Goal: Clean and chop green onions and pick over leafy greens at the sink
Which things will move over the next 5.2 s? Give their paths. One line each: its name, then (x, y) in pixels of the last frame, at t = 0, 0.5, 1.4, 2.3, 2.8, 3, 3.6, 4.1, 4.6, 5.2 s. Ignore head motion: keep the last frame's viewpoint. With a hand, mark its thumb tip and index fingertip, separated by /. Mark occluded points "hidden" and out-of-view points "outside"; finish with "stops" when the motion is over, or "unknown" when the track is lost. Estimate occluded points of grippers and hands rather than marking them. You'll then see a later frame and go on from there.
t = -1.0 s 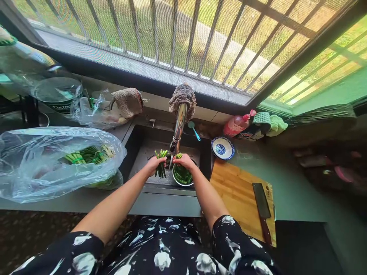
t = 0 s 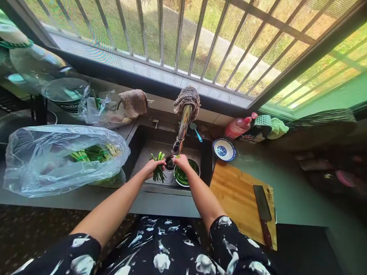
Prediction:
bunch of cut green stalks: (159, 167) (168, 166) (167, 164) (166, 166) (166, 167) (169, 168) (170, 167) (171, 168) (172, 167) (173, 166)
left hand: (165, 162)/(165, 160) (173, 164)/(174, 161) (167, 163)/(166, 162) (171, 163)/(167, 162) (172, 162)/(168, 162) (172, 164)/(169, 162) (172, 166)/(168, 164) (175, 164)/(174, 163) (173, 160)/(172, 160) (172, 168)/(167, 167)
right hand: (172, 160)/(173, 161) (175, 157)/(177, 158) (173, 160)/(175, 161) (170, 164)/(172, 166) (170, 165)/(172, 163) (173, 159)/(174, 159) (173, 155)/(174, 157) (171, 158)/(173, 159) (174, 159)/(175, 158) (175, 154)/(177, 154)

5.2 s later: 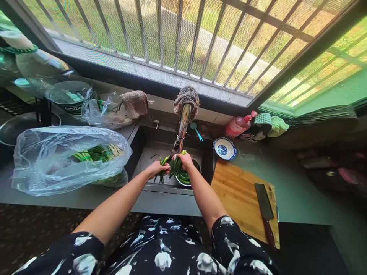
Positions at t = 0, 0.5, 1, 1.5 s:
bunch of cut green stalks: (174, 165) (175, 166) (178, 166) (165, 166)
left hand: (172, 167)/(168, 166) (174, 162)/(174, 164) (173, 160)/(171, 161) (172, 162)/(170, 159)

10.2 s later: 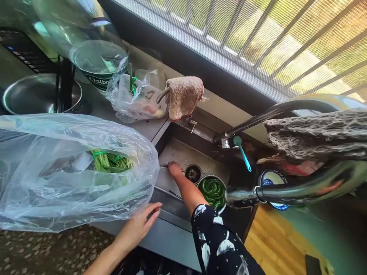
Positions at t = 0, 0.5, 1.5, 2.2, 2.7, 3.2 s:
large clear plastic bag: (72, 172) (72, 172) (72, 172) (72, 172) (92, 178) (103, 179)
bunch of leafy greens with roots: (119, 162) (119, 162) (119, 162) (119, 162) (119, 162) (112, 166)
small green vegetable scraps: (174, 176) (175, 193) (116, 63) (102, 71) stops
left hand: (158, 212)/(162, 205) (155, 212)/(159, 206) outside/(102, 258) (4, 208)/(39, 203) (71, 205)/(47, 207) (50, 235)/(51, 236)

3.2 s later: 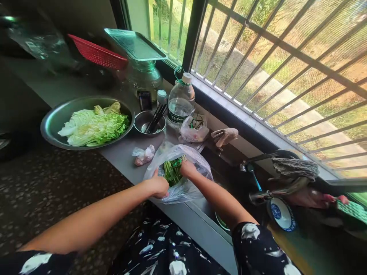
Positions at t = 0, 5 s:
bunch of leafy greens with roots: (176, 168) (180, 160)
left hand: (168, 194)/(163, 196) (187, 145)/(182, 144)
right hand: (183, 168)/(183, 166) (180, 176)/(185, 168)

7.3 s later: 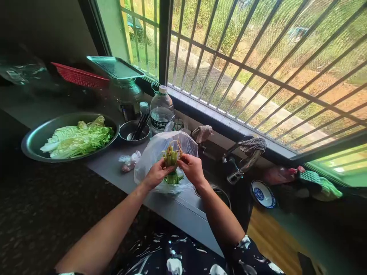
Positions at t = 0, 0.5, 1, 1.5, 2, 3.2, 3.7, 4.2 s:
right hand: (178, 161)/(177, 162) (185, 154)/(185, 154) (182, 155)/(181, 156) (186, 150)/(188, 151) (185, 151)/(184, 150) (181, 156)/(182, 156) (178, 156)/(180, 158) (172, 163)/(174, 158)

